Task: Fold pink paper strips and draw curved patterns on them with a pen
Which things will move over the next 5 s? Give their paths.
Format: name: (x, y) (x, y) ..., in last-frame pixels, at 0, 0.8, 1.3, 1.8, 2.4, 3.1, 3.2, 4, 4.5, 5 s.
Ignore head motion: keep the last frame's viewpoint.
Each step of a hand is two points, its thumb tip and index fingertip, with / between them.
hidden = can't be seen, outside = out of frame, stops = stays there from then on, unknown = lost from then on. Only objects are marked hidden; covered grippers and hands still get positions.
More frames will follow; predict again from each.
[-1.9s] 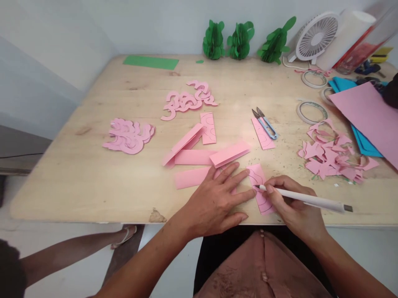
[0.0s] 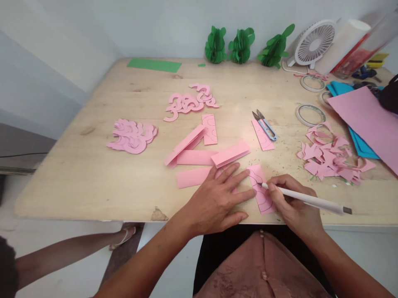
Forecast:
white pen: (305, 198) (302, 198) (304, 199) (299, 198) (304, 235) (298, 236) (298, 236) (310, 216) (304, 215) (303, 216)
left hand: (245, 215)/(255, 195) (246, 215)/(255, 194) (245, 215)/(255, 195) (245, 215)/(256, 194) (246, 216)/(255, 194) (255, 231)/(261, 206) (257, 235)/(262, 210) (250, 234)/(263, 211) (251, 233)/(264, 209) (252, 233)/(266, 209)
right hand: (270, 184)/(268, 189) (267, 185)/(266, 190) (269, 184)/(268, 188) (266, 183)/(265, 185) (276, 209)/(268, 197) (274, 207)/(268, 199) (274, 207)/(268, 199) (276, 201)/(271, 199) (271, 199)/(267, 199) (271, 199)/(268, 199)

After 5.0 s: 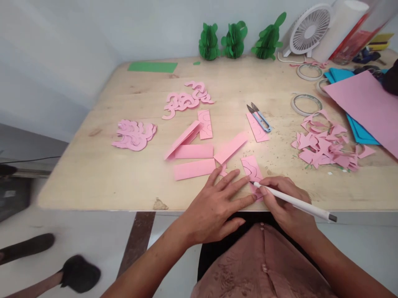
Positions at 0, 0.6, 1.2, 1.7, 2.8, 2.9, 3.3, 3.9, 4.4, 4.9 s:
white pen: (294, 201) (293, 202) (303, 198) (296, 198) (299, 200) (300, 201) (304, 203) (306, 206) (307, 210) (308, 212)
right hand: (263, 187)/(260, 187) (264, 187)/(261, 187) (269, 185)/(265, 185) (265, 185)/(262, 188) (268, 186)/(265, 188) (269, 187)/(266, 188) (271, 189)/(268, 190) (273, 191)/(270, 192) (273, 193)/(271, 194) (273, 194)/(272, 196)

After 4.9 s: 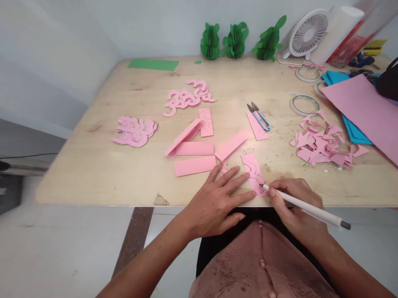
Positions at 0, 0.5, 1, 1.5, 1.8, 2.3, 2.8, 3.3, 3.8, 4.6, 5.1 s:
white pen: (305, 206) (305, 207) (303, 208) (309, 210) (298, 219) (298, 219) (303, 201) (301, 201) (301, 202) (307, 201) (302, 201)
right hand: (272, 189)/(271, 192) (272, 191)/(271, 193) (271, 191)/(268, 195) (273, 191)/(268, 186) (270, 194)/(263, 185) (271, 195)/(262, 186) (269, 189)/(266, 194) (267, 190)/(264, 195) (268, 189)/(265, 195) (271, 189)/(269, 193) (268, 188)/(266, 194)

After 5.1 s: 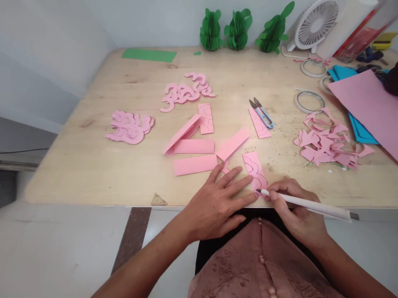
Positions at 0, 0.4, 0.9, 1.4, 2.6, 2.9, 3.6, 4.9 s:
white pen: (307, 204) (319, 201) (298, 223) (297, 227) (301, 239) (323, 243) (326, 248) (362, 240)
pink paper strip with drawn curves: (256, 174) (255, 174) (256, 175) (256, 176) (260, 184) stops
folded pink paper strip: (233, 144) (233, 144) (233, 144) (233, 144) (233, 144) (234, 145) (235, 140) (283, 214)
wavy pink paper template: (254, 175) (254, 175) (257, 176) (258, 177) (268, 192) (279, 196) (285, 201) (314, 193)
left hand: (245, 217)/(257, 197) (244, 217)/(257, 197) (245, 217)/(258, 198) (251, 208)/(258, 189) (263, 220)/(274, 215) (222, 155)/(225, 152) (236, 143)/(233, 136) (270, 220)/(272, 227)
right hand: (272, 190)/(268, 195) (278, 189)/(275, 190) (274, 198)/(266, 187) (275, 200)/(268, 191) (281, 208)/(274, 206) (295, 204)/(295, 202) (302, 209)/(298, 207) (337, 202)/(332, 194)

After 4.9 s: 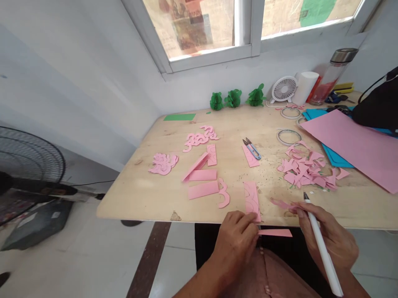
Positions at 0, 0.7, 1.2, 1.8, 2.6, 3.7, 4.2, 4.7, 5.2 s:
white pen: (322, 243) (326, 237) (325, 230) (341, 218) (267, 211) (260, 223) (258, 224) (257, 223) (255, 226)
pink paper strip with drawn curves: (252, 201) (242, 187) (239, 185) (238, 158) (243, 158) stops
folded pink paper strip: (274, 233) (277, 216) (286, 206) (286, 189) (245, 199) (243, 199) stops
wavy pink paper template: (284, 205) (288, 206) (290, 202) (303, 195) (249, 186) (241, 194) (239, 193) (239, 198) (238, 196)
left hand: (254, 231)/(258, 239) (255, 211)/(255, 213) (269, 204)/(262, 207) (266, 177)/(260, 183) (249, 197)/(248, 205) (245, 202)/(253, 220) (229, 207)/(236, 201) (235, 207)/(239, 200) (234, 206)/(238, 198)
right hand: (300, 212)/(297, 206) (306, 212)/(304, 205) (304, 208)/(305, 201) (324, 206)/(322, 197) (260, 194)/(251, 187) (251, 209)/(243, 202) (251, 207)/(241, 202) (250, 208)/(241, 202) (248, 208)/(242, 206)

